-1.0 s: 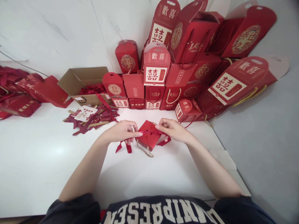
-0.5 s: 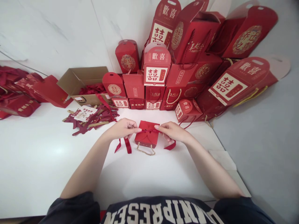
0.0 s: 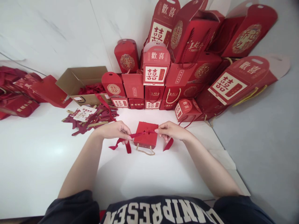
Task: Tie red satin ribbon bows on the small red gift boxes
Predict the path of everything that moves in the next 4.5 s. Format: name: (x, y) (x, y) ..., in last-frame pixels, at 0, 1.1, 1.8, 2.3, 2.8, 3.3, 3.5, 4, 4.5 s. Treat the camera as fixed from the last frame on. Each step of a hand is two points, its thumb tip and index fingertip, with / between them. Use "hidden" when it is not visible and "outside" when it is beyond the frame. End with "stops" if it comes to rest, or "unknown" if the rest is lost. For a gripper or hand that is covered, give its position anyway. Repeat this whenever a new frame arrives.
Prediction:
left hand: (133, 139)/(130, 142) (148, 134)/(147, 131) (148, 135)/(148, 132) (148, 132)/(143, 129) (145, 131)/(143, 131) (147, 134)/(145, 129) (146, 132)/(147, 129) (145, 130)/(147, 132) (145, 131)/(146, 132)
right hand: (155, 131)/(160, 136) (157, 129)/(158, 133) (149, 132)/(142, 129) (149, 128)/(149, 129) (150, 131)/(148, 132) (150, 133)/(148, 133) (151, 131)/(149, 132) (151, 127)/(149, 127) (152, 130)/(150, 131)

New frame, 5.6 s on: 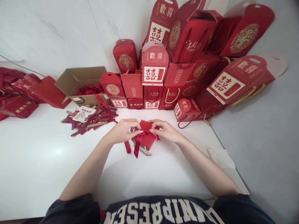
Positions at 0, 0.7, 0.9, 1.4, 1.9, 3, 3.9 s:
left hand: (142, 131)/(139, 133) (140, 135)/(134, 136) (137, 135)/(135, 130) (134, 127)/(134, 126) (147, 142)/(142, 133) (146, 134)/(135, 139) (149, 141)/(136, 139)
right hand: (151, 131)/(153, 133) (158, 128)/(161, 130) (158, 129)/(159, 130) (158, 128)/(157, 127) (154, 136)/(153, 135) (151, 158)/(151, 158) (156, 132)/(161, 137)

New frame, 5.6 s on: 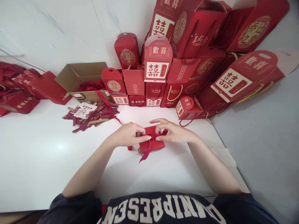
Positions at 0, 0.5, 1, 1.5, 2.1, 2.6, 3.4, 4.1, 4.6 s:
small red gift box: (151, 139) (150, 138) (150, 138) (150, 138) (149, 138) (148, 137) (147, 137) stops
red satin ribbon: (152, 138) (150, 136) (149, 136) (150, 136) (152, 133) (151, 135) (147, 134) (148, 136) (146, 133)
left hand: (151, 139)/(139, 142) (150, 141)/(137, 138) (147, 142)/(134, 136) (148, 142)/(134, 135) (151, 132)/(135, 135) (151, 139)/(136, 136) (145, 128)/(136, 134) (154, 140)/(139, 134) (146, 139)/(137, 130)
right hand: (157, 139)/(159, 138) (157, 134)/(159, 139) (157, 132)/(159, 137) (159, 131)/(163, 135) (158, 127)/(155, 134) (157, 122)/(159, 126) (160, 152)/(166, 156) (156, 137)/(157, 134) (155, 134)/(154, 137)

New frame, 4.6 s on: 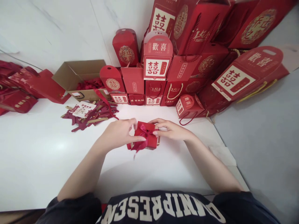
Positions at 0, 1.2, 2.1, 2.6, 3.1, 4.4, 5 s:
left hand: (145, 139)/(136, 129) (143, 141)/(138, 135) (141, 143)/(143, 127) (142, 140)/(140, 136) (142, 142)/(137, 140) (140, 132)/(140, 129) (137, 131)/(144, 132)

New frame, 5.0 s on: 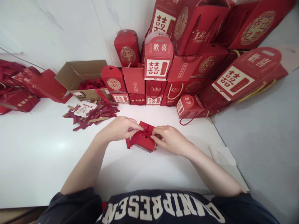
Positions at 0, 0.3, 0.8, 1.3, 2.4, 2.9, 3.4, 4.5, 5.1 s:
small red gift box: (145, 137) (145, 137) (145, 136) (145, 136) (149, 131) (151, 131) (148, 135) stops
red satin ribbon: (146, 133) (146, 133) (145, 132) (146, 131) (150, 126) (151, 129) (150, 133) (148, 136) (147, 136)
left hand: (137, 130)/(144, 131) (139, 131)/(144, 132) (140, 130)/(137, 132) (143, 130)/(133, 133) (138, 125)/(139, 120) (146, 137)/(139, 134) (146, 129)/(135, 133) (147, 137)/(143, 134) (143, 140)/(134, 134)
right hand: (154, 137)/(155, 140) (154, 137)/(156, 140) (155, 135)/(157, 139) (154, 134)/(157, 138) (164, 133)/(160, 135) (162, 135)/(165, 140) (178, 131)/(174, 134) (158, 144)/(150, 141) (155, 136)/(157, 138)

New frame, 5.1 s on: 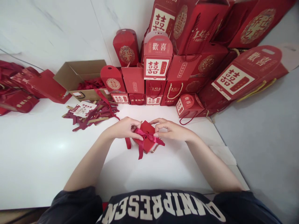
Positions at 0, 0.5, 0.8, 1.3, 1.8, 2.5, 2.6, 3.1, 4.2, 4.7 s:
small red gift box: (146, 137) (146, 137) (146, 137) (147, 139) (147, 139) (147, 138) (147, 138) (147, 139) (126, 148) hidden
red satin ribbon: (147, 136) (147, 135) (147, 134) (152, 135) (152, 135) (149, 136) (149, 136) (149, 136) (119, 138) hidden
left hand: (143, 140)/(134, 134) (141, 136)/(132, 132) (146, 131)/(133, 132) (149, 138)/(134, 133) (149, 137)/(133, 132) (145, 134)/(132, 132) (145, 136)/(132, 132) (145, 140)/(132, 133) (119, 160)/(123, 131) unknown
right hand: (155, 136)/(157, 138) (155, 136)/(157, 138) (155, 135)/(157, 137) (154, 122)/(154, 123) (161, 139)/(172, 141) (171, 145)/(170, 144) (170, 136)/(166, 136) (156, 133)/(159, 135) (169, 125)/(165, 125) (170, 125)/(167, 127)

